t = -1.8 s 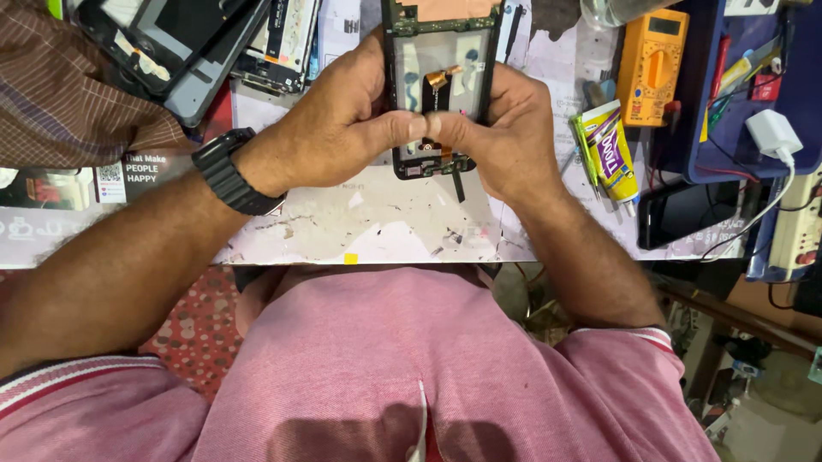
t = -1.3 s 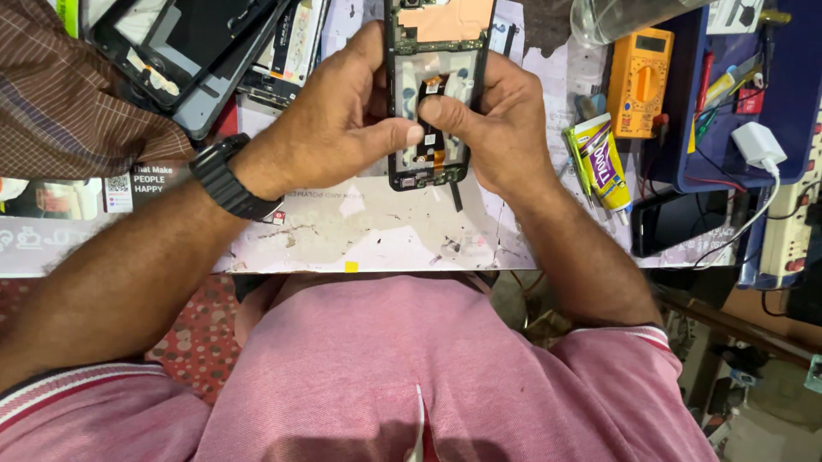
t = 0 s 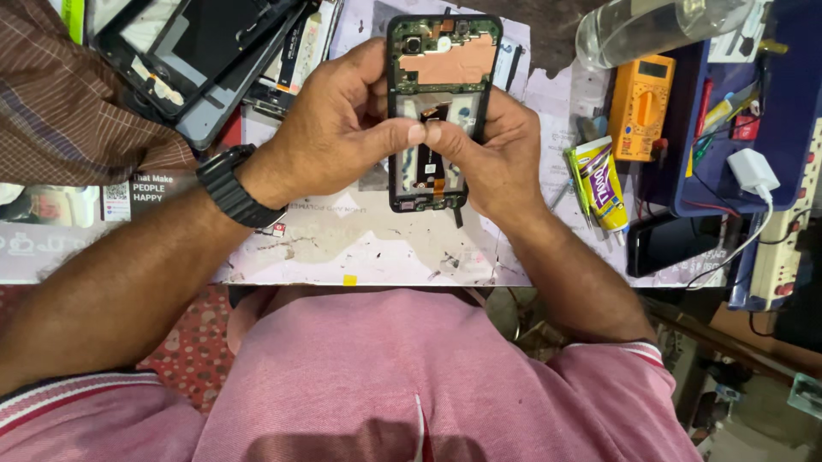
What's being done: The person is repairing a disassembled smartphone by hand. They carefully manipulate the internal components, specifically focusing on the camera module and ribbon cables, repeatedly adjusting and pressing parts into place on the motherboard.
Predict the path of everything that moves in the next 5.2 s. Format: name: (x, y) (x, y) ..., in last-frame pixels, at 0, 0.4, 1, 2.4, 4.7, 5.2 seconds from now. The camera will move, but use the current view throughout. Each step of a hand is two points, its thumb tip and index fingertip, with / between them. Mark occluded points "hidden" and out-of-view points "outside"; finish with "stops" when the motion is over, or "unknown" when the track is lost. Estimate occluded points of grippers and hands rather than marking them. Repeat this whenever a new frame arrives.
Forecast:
opened smartphone with exposed motherboard: (437, 113) (434, 118) (432, 121) (426, 122) (410, 121) (408, 118)
left hand: (428, 136)/(434, 74) (422, 126)/(428, 71) (417, 119)/(418, 80) (415, 109)/(406, 103) unknown
right hand: (431, 129)/(428, 108) (429, 132)/(428, 105) (428, 135)/(430, 104) (409, 159)/(425, 103) (422, 178)/(420, 118) (439, 154)/(430, 122)

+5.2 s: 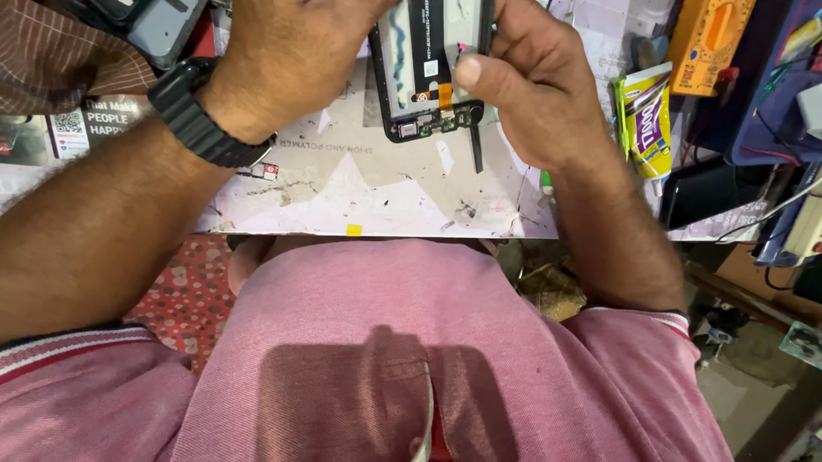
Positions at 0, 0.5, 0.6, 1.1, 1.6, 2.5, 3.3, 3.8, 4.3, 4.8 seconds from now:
opened smartphone with exposed motherboard: (426, 19) (449, 44) (454, 64) (494, 110) (459, 116) (458, 95) (456, 98) stops
right hand: (464, 72)/(454, 27) (499, 84)/(499, 63) (508, 99)/(499, 74) (636, 87)/(548, 44) (506, 107)/(513, 80) (505, 79)/(497, 65) (499, 68)/(493, 63) (498, 67)/(494, 69) stops

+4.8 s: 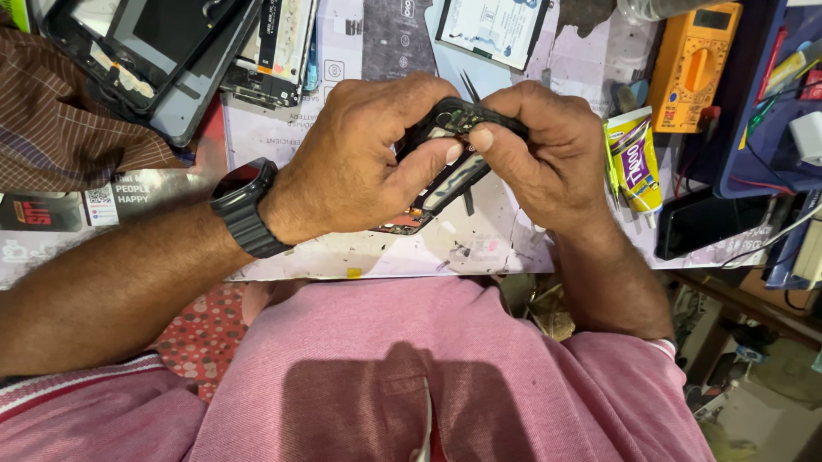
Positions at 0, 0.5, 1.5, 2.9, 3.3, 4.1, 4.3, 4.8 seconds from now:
left hand: (457, 145)/(459, 121) (456, 143)/(457, 122) (452, 143)/(447, 133) (449, 147)/(432, 133) (452, 146)/(429, 136) (440, 150)/(436, 130) (434, 150)/(437, 131) (441, 146)/(436, 135)
right hand: (478, 131)/(481, 134) (473, 131)/(480, 128) (469, 137)/(482, 132) (460, 145)/(468, 144) (459, 145)/(467, 145) (465, 138)/(467, 143) (463, 140)/(470, 149) (461, 147)/(472, 150)

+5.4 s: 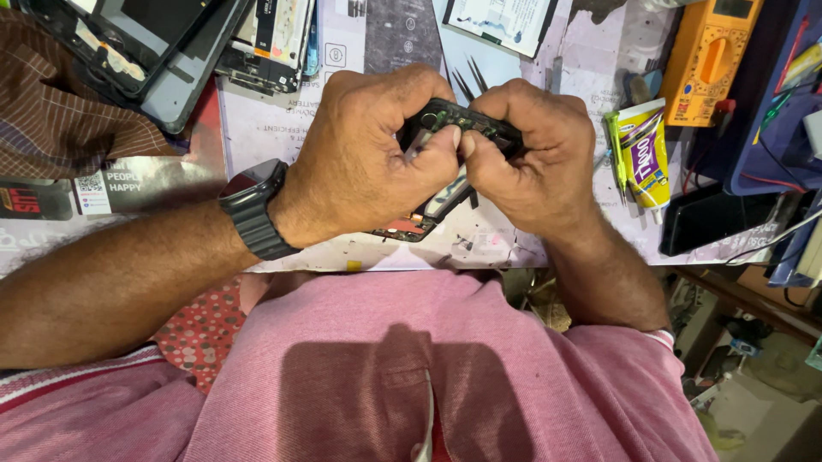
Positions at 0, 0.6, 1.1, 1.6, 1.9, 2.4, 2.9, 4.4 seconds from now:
opened smartphone with exposed motherboard: (442, 168) (438, 167) (442, 161) (447, 161) (438, 162) (436, 160) (447, 152) (448, 158)
left hand: (450, 134)/(442, 122) (455, 132)/(440, 120) (444, 135)/(455, 108) (450, 138)/(453, 118) (454, 129)/(441, 114) (458, 122)/(439, 117) (439, 122)/(453, 96) (456, 130)/(451, 117)
right hand: (466, 135)/(479, 139) (466, 130)/(480, 134) (475, 128)/(480, 132) (473, 123)/(483, 126) (470, 133)/(479, 130) (466, 126)/(476, 126) (466, 124)/(479, 115) (475, 130)/(480, 129)

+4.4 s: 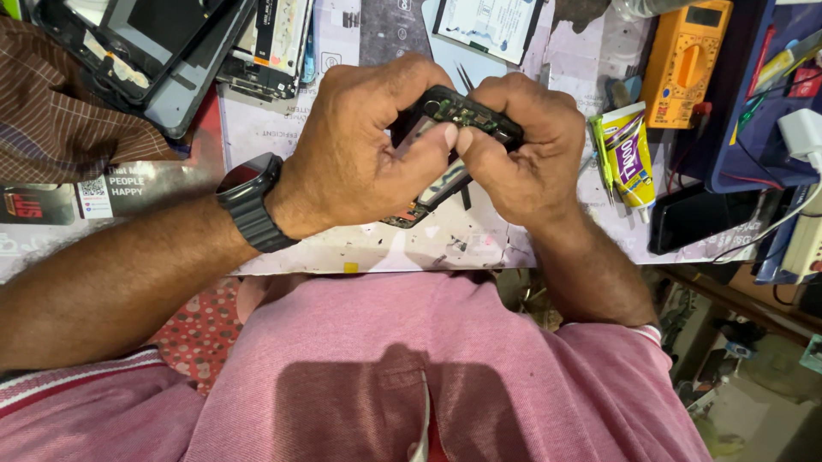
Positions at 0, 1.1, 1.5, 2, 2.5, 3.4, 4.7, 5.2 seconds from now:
opened smartphone with exposed motherboard: (441, 157) (440, 158) (441, 156) (436, 150) (402, 57) (440, 125) (430, 123) (426, 120)
left hand: (447, 128)/(442, 116) (439, 133)/(439, 114) (446, 131)/(454, 95) (380, 74)/(396, 87) (395, 109)/(411, 35) (423, 125)/(419, 24) (425, 110)/(420, 38) (423, 100)/(416, 39)
right hand: (465, 130)/(470, 128) (462, 126)/(469, 127) (476, 110)/(489, 118) (527, 119)/(519, 74) (470, 132)/(482, 77) (459, 111)/(467, 70) (449, 104)/(449, 83) (449, 100)/(449, 79)

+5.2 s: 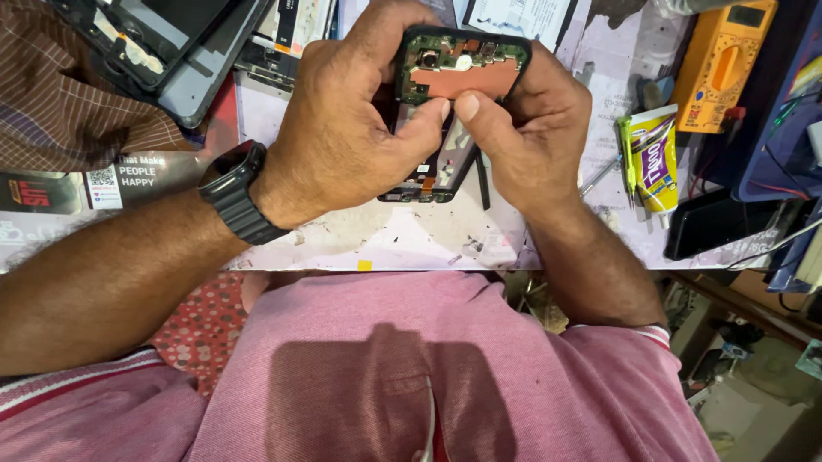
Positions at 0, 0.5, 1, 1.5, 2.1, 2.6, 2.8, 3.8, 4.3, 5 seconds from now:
opened smartphone with exposed motherboard: (443, 121) (444, 122) (447, 127) (447, 134) (451, 137) (450, 135) (449, 136) (441, 133) (437, 132) (435, 138)
left hand: (441, 100)/(438, 35) (433, 105)/(437, 16) (433, 106)/(443, 19) (434, 109)/(451, 5) (433, 118)/outside (432, 117)/outside (440, 116)/outside (427, 107)/(450, 27) (441, 104)/(436, 48) (439, 108)/(438, 52)
right hand: (468, 101)/(468, 78) (468, 97)/(468, 72) (472, 102)/(467, 68) (484, 108)/(470, 63) (483, 108)/(469, 76) (478, 108)/(469, 74) (474, 108)/(469, 73) (465, 106)/(463, 74) (460, 109)/(461, 85) (454, 111)/(456, 88)

